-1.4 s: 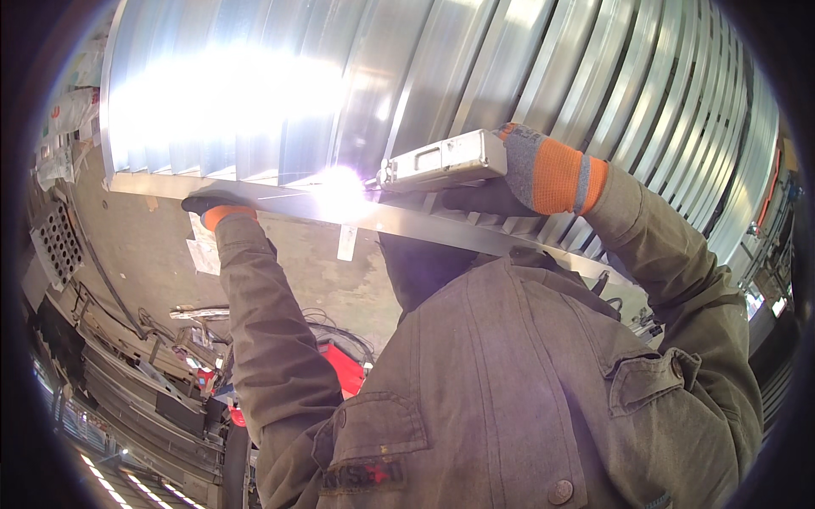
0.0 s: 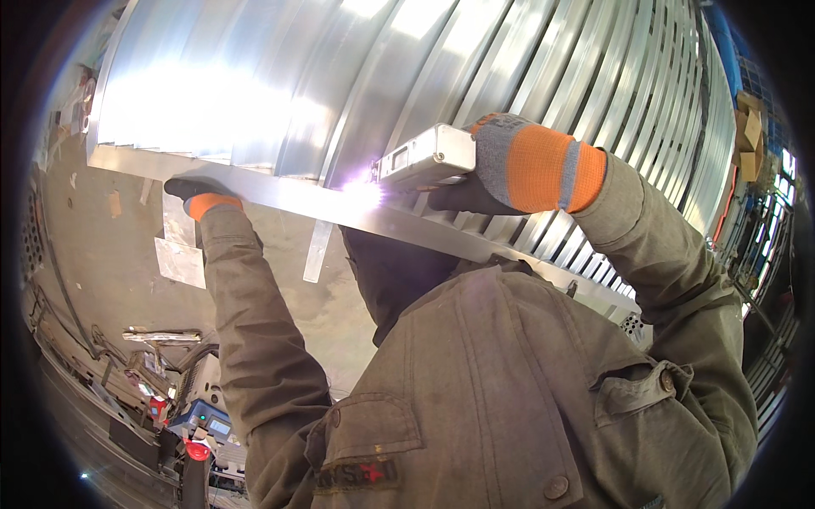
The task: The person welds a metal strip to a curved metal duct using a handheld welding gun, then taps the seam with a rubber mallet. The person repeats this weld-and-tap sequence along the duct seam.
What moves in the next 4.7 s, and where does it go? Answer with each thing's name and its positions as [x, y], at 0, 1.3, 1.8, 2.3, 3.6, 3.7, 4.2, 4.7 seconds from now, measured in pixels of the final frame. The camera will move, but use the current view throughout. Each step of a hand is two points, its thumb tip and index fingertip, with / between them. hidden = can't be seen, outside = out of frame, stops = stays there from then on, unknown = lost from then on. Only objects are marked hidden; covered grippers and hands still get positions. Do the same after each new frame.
silver handheld welding gun: [424, 159] [496, 174] [489, 176] [486, 173] [471, 173] stops
left hand: [169, 181]/[191, 173] [394, 151]/[363, 152] [392, 152]/[367, 155] [383, 147]/[358, 154] [383, 146]/[352, 150] [387, 141]/[354, 148] [385, 143]/[353, 150] [385, 142]/[354, 155]
right hand: [434, 199]/[440, 181] [504, 212]/[486, 184] [499, 212]/[480, 188] [496, 210]/[479, 185] [480, 212]/[469, 183] [478, 214]/[469, 185] [478, 216]/[467, 190] [479, 215]/[465, 191]

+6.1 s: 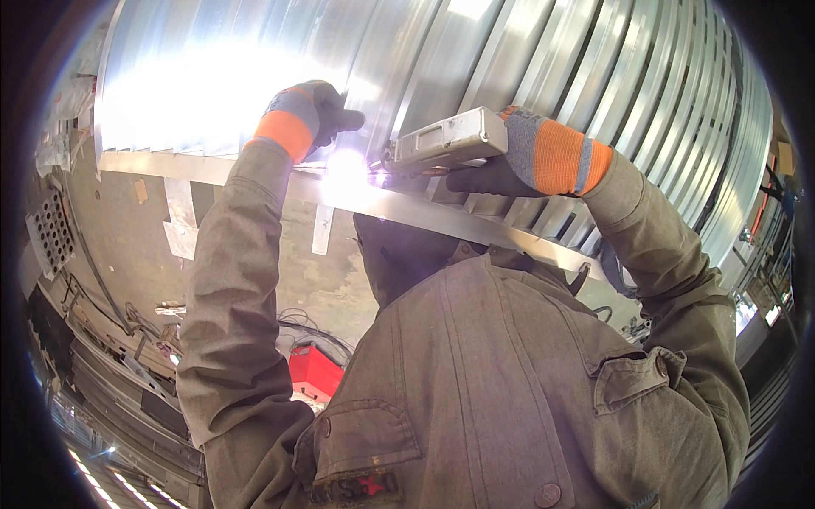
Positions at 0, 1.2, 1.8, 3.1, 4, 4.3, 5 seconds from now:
silver handheld welding gun: [446, 141] [429, 130] [441, 131] [439, 133] [445, 133] [442, 130] [406, 120]
left hand: [360, 117]/[335, 121] [195, 171]/[214, 171] [198, 173]/[223, 169] [190, 175]/[216, 164] [197, 176]/[221, 166] [201, 174]/[221, 165] [212, 167]/[223, 160]
right hand: [461, 187]/[445, 156] [443, 176]/[436, 147] [449, 173]/[425, 141] [449, 178]/[421, 144] [455, 173]/[436, 149] [452, 172]/[438, 149] [419, 169]/[412, 146]

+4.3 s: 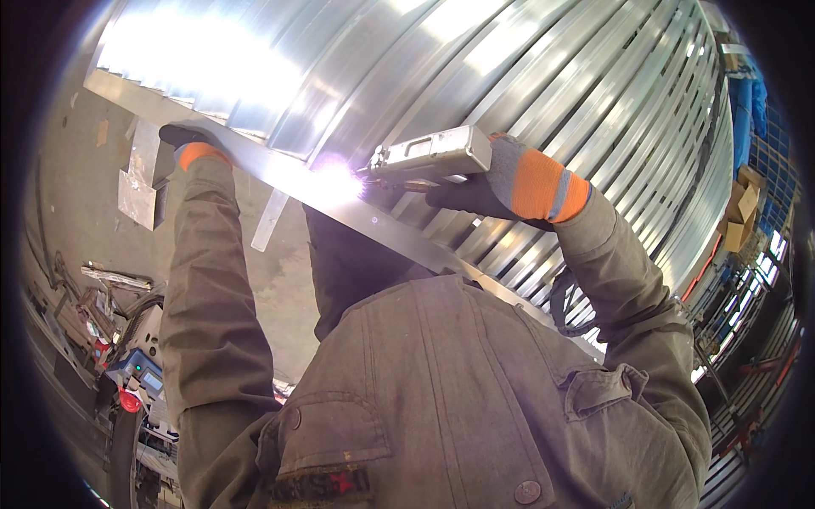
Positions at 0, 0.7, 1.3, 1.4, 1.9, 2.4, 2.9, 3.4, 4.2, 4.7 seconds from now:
silver handheld welding gun: [430, 155] [408, 136] [438, 158] [431, 162] [428, 163] [427, 163] [431, 162] [446, 155] [386, 251] [524, 334]
left hand: [173, 130]/[193, 128] [185, 126]/[197, 124] [186, 134]/[185, 129] [188, 135]/[184, 128] [172, 132]/[184, 129] [175, 137]/[187, 133] [184, 139]/[191, 134] [170, 130]/[189, 127] [190, 130]/[185, 125] [370, 129]/[363, 117]
right hand: [431, 195]/[420, 171] [407, 184]/[401, 162] [436, 200]/[424, 165] [430, 200]/[415, 172] [431, 205]/[417, 169] [430, 205]/[416, 171] [432, 198]/[413, 177] [439, 198]/[426, 162] [420, 299]/[439, 256] [512, 352]/[523, 331]

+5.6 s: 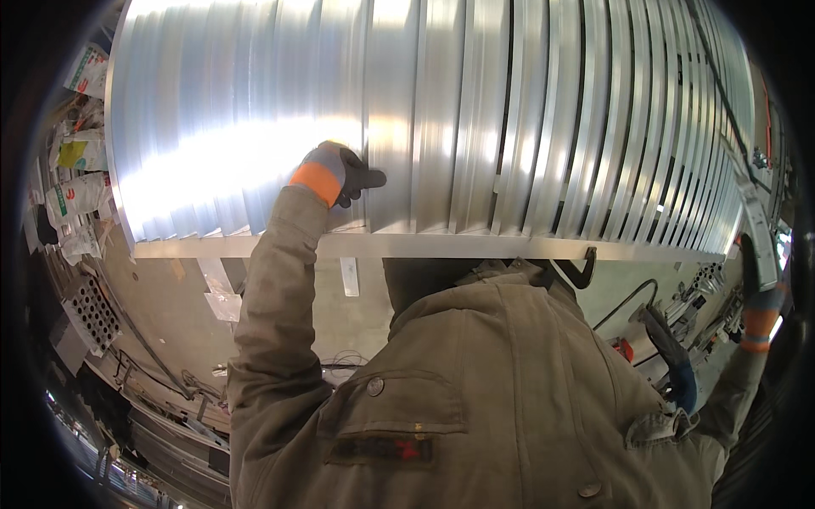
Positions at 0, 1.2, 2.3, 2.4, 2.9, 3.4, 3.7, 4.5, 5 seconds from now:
silver handheld welding gun: [759, 232] [520, 155] [500, 57] stops
left hand: [383, 179]/[362, 182] [383, 191]/[360, 202] [393, 196]/[370, 209] [393, 198]/[369, 211] [373, 195]/[358, 199] [332, 163]/[323, 181] [331, 145]/[315, 166] [471, 294]/[461, 283] [470, 289]/[461, 282]
right hand: [745, 260]/[750, 239] [544, 190]/[537, 130] [383, 174]/[366, 158] [381, 173]/[370, 160] [381, 175]/[375, 160] outside outside outside [563, 340]/[550, 339]

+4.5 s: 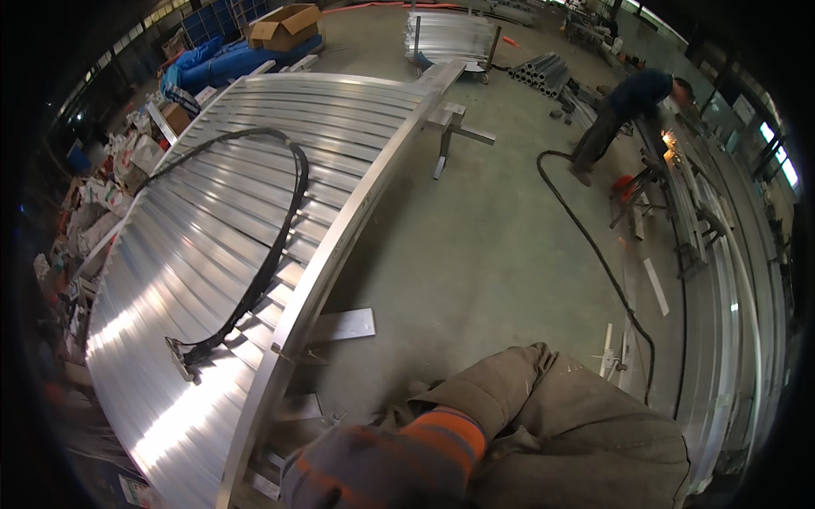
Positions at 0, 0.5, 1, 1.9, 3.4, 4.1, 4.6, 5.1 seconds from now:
orange rubber mallet: hidden hidden hidden [305, 85] [305, 85] [313, 89] [352, 68] [374, 81]
left hand: [337, 432]/[334, 433] [360, 426]/[358, 429] [399, 313]/[395, 316] [360, 141]/[343, 140] [332, 134]/[307, 139] [333, 133]/[309, 136] [329, 125]/[306, 128] [383, 99]/[361, 97]
right hand: outside [471, 342]/[479, 352] [533, 302]/[532, 313] [481, 145]/[481, 151] [312, 95]/[308, 85] [310, 96]/[313, 95] [350, 71]/[359, 74] [373, 81]/[373, 92]

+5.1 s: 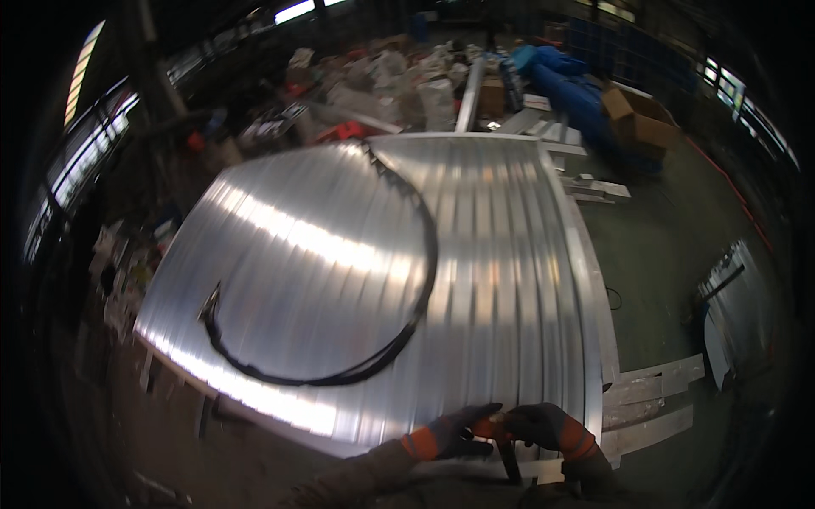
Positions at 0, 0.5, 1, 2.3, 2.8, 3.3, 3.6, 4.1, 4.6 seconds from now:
orange rubber mallet: [497, 435] [250, 493] [184, 496] [164, 359] [172, 344] [173, 338] [175, 325] [176, 329] [173, 346]
left hand: [487, 445]/[495, 402] [258, 495]/[252, 473] [187, 502]/[193, 496] [161, 357]/[168, 360] [179, 338]/[182, 344] [193, 358]/[192, 360] stops
right hand: [509, 424]/[505, 421] outside/[291, 497] [215, 503]/[222, 496] [170, 377]/[182, 380] [177, 361]/[186, 365] [177, 353]/[186, 357] [177, 347]/[186, 341] [176, 355]/[186, 346] [178, 365]/[187, 356]

